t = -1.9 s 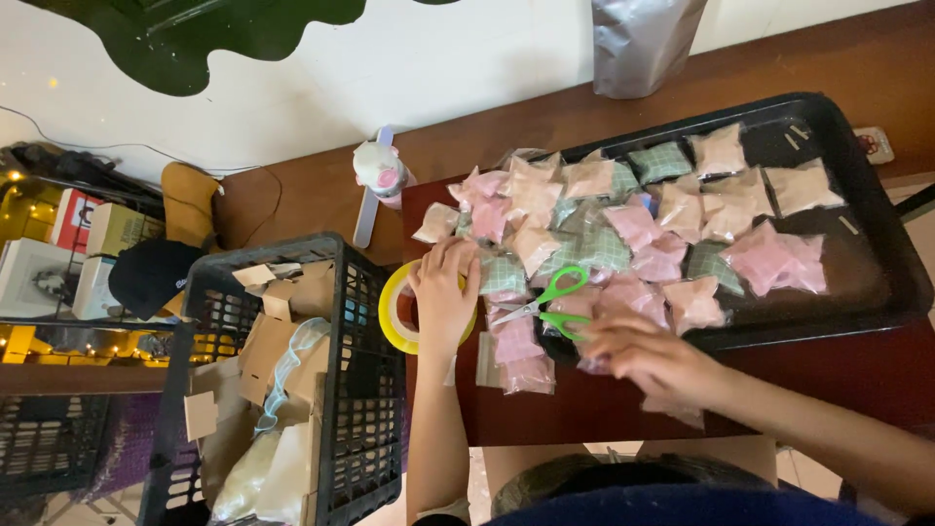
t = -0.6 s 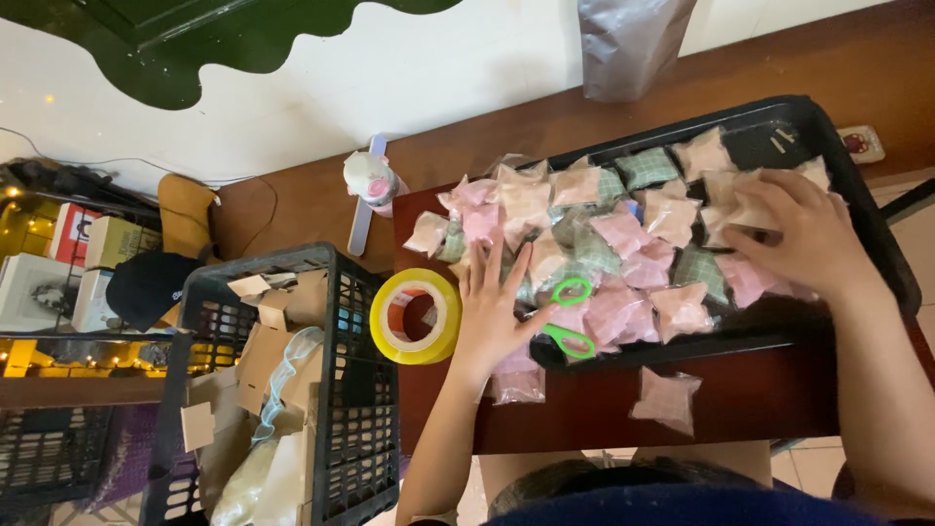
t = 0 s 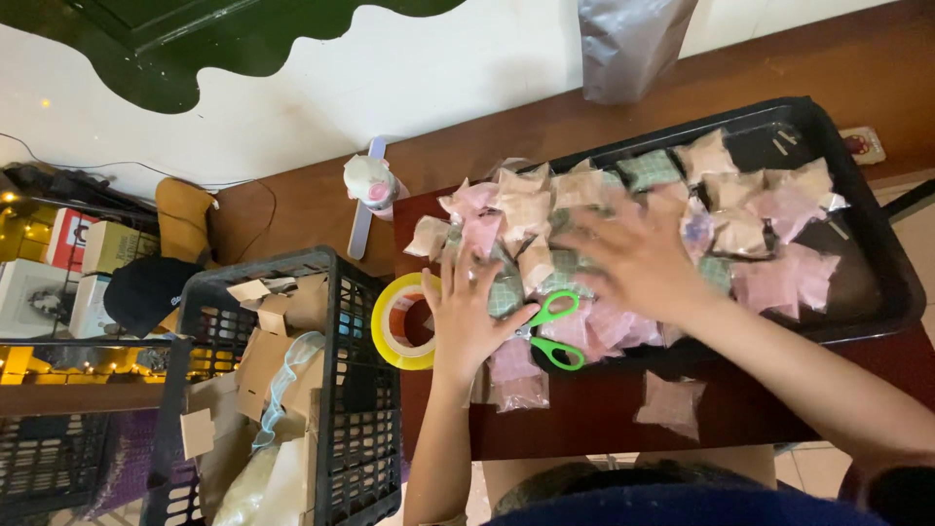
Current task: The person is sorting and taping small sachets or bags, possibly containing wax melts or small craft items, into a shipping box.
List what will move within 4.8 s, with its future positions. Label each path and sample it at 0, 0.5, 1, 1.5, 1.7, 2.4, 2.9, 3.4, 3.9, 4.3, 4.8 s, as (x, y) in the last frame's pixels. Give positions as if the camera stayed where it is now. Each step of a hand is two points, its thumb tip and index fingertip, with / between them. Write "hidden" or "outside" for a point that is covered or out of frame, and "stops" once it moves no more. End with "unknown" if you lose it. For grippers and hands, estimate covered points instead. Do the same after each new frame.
green-handled scissors: (538, 329) (573, 331) (573, 331) (573, 331) (573, 331) (586, 453) (587, 401) (565, 417) stops
small blue trinket: hidden hidden (632, 219) (637, 214) (634, 214) (670, 172) (652, 197) (534, 325) hidden hidden hidden
pink cartoon-printed sachet: hidden hidden hidden hidden hidden hidden hidden (501, 350) (498, 343) (492, 388) (495, 392)
left hand: (538, 309)/(499, 266) (525, 309)/(487, 272) (535, 306)/(512, 272) (546, 315)/(534, 282) (546, 314)/(533, 281) (580, 404)/(603, 351) (573, 376)/(590, 315) (514, 333)/(508, 301) (418, 341)/(407, 326) (415, 329)/(412, 327) (471, 405)/(454, 372)
right hand: (575, 283)/(561, 239) (587, 292)/(575, 251) (603, 304)/(586, 266) (645, 239)/(635, 198) (646, 222)/(646, 201) (673, 187)/(691, 160) (655, 209)/(668, 180) (542, 341)/(529, 317) (460, 417)/(438, 396) (528, 412)/(476, 374) (508, 425)/(474, 381)

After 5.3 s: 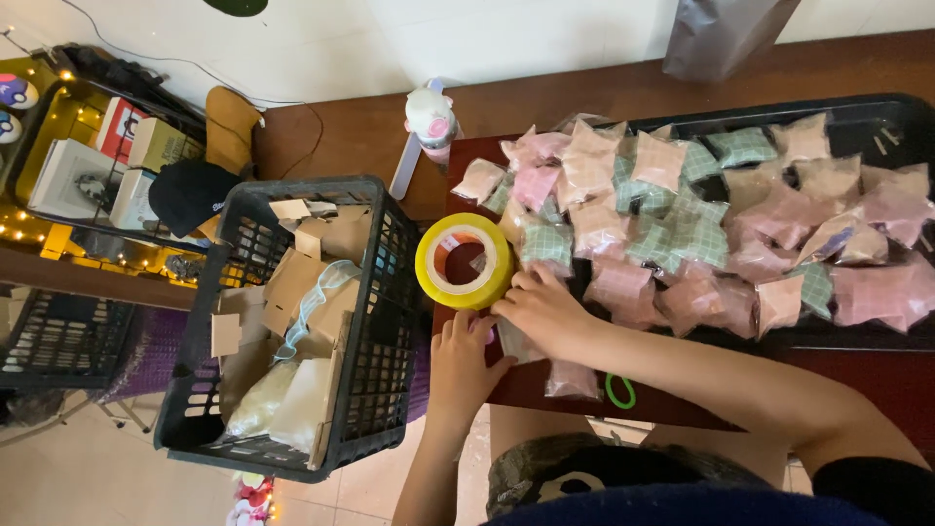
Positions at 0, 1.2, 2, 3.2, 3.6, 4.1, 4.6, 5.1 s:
small blue trinket: hidden (549, 248) (615, 248) hidden (638, 255) hidden hidden hidden
small purple trinket: hidden hidden (597, 244) (629, 235) (628, 241) (624, 252) (616, 269) (601, 277)
pink cartoon-printed sachet: (517, 336) (590, 257) (581, 256) (596, 278) (595, 285) (594, 292) (597, 295) (592, 280)
left hand: (510, 360)/(496, 320) (552, 255)/(556, 215) (611, 267)/(598, 221) (587, 253)/(590, 244) (590, 259)/(590, 253) (596, 264)/(596, 257) (596, 268)/(597, 261) (593, 259)/(594, 246)
right hand: (529, 321)/(504, 308) (621, 231)/(619, 218) (614, 272)/(616, 232) (636, 259)/(634, 217) (638, 266)/(629, 224) (640, 275)/(631, 233) (636, 295)/(628, 253) (617, 294)/(611, 274)

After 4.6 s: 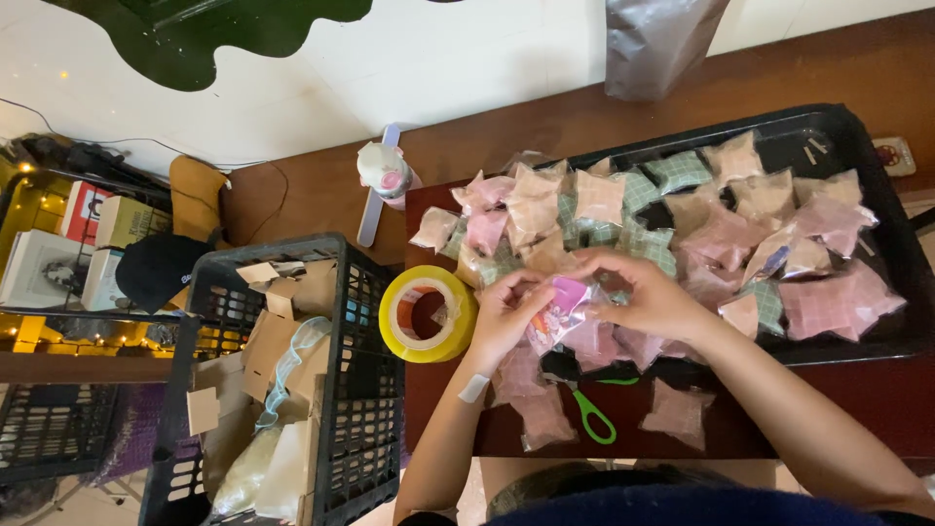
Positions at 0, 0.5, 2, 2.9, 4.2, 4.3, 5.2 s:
pink cartoon-printed sachet: (555, 317) (545, 305) (566, 303) (551, 306) (566, 296) (566, 296) (569, 314)
right hand: (587, 315)/(573, 276) (566, 319)/(556, 300) (582, 282)/(588, 272) (573, 300)/(586, 280) (574, 292)/(591, 260) (574, 293)/(591, 262) (567, 307)/(563, 283)

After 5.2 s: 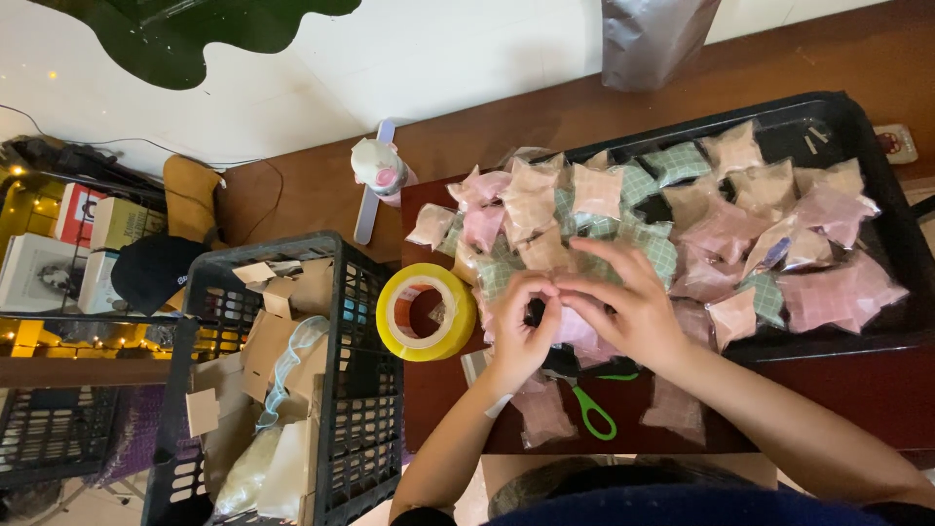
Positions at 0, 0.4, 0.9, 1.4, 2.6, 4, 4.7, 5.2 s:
pink cartoon-printed sachet: (570, 313) (572, 314) (569, 303) (528, 305) (555, 286) (560, 280) (562, 288) (561, 280)
left hand: (557, 297)/(552, 289) (566, 303)/(561, 293) (550, 290)/(549, 285) (511, 277)/(509, 272) (538, 279)/(531, 261) (539, 283)/(528, 274) (541, 281)/(533, 282) (556, 288)/(537, 268)
right hand: (567, 306)/(563, 282) (571, 302)/(572, 287) (627, 234)/(623, 241) (712, 183)/(703, 166) (580, 283)/(582, 276) (572, 298)/(564, 263) (584, 274)/(579, 266) (578, 288)/(585, 252)

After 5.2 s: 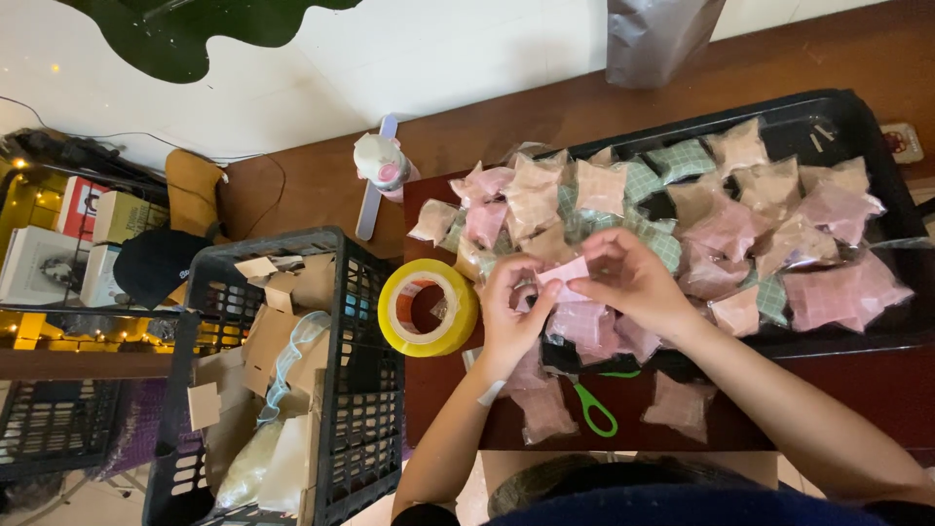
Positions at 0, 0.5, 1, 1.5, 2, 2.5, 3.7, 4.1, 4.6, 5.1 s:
pink cartoon-printed sachet: (562, 278) (567, 291) (570, 291) (575, 287) (570, 271) (565, 262) (556, 256) (555, 264) (557, 267) (560, 271)
left hand: (558, 285)/(539, 265) (539, 274)/(534, 271) (536, 274)/(538, 264) (537, 275)/(548, 271) (539, 280)/(522, 238) (538, 276)/(525, 247) (536, 276)/(533, 265) (533, 277)/(530, 270) (535, 278)/(537, 266) (542, 282)/(541, 261)
right hand: (579, 286)/(587, 250) (585, 272)/(588, 270) (597, 261)/(591, 258) (602, 262)/(600, 265) (597, 253)/(588, 232) (581, 281)/(566, 238) (585, 279)/(583, 255) (579, 290)/(580, 251) (588, 284)/(587, 264) (588, 279)/(577, 255)

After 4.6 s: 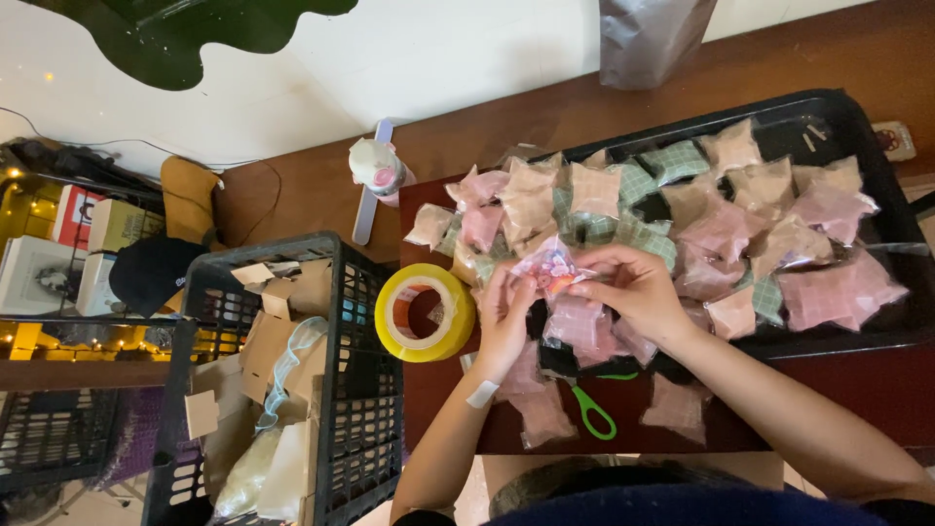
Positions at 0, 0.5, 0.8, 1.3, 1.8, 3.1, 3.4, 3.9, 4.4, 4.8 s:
left hand: (531, 281)/(533, 269) (538, 285)/(537, 264) (532, 284)/(532, 259) (534, 281)/(533, 273) (530, 279)/(528, 264) (533, 282)/(533, 262) (534, 281)/(532, 253) (528, 281)/(528, 272) (529, 284)/(516, 269) (529, 281)/(513, 263)
right hand: (584, 286)/(582, 266) (584, 281)/(573, 257) (585, 279)/(576, 254) (571, 296)/(568, 245) (576, 291)/(569, 246) (574, 290)/(572, 253) (573, 295)/(568, 255) (584, 284)/(579, 274) (579, 280)/(572, 270) (567, 303)/(568, 256)

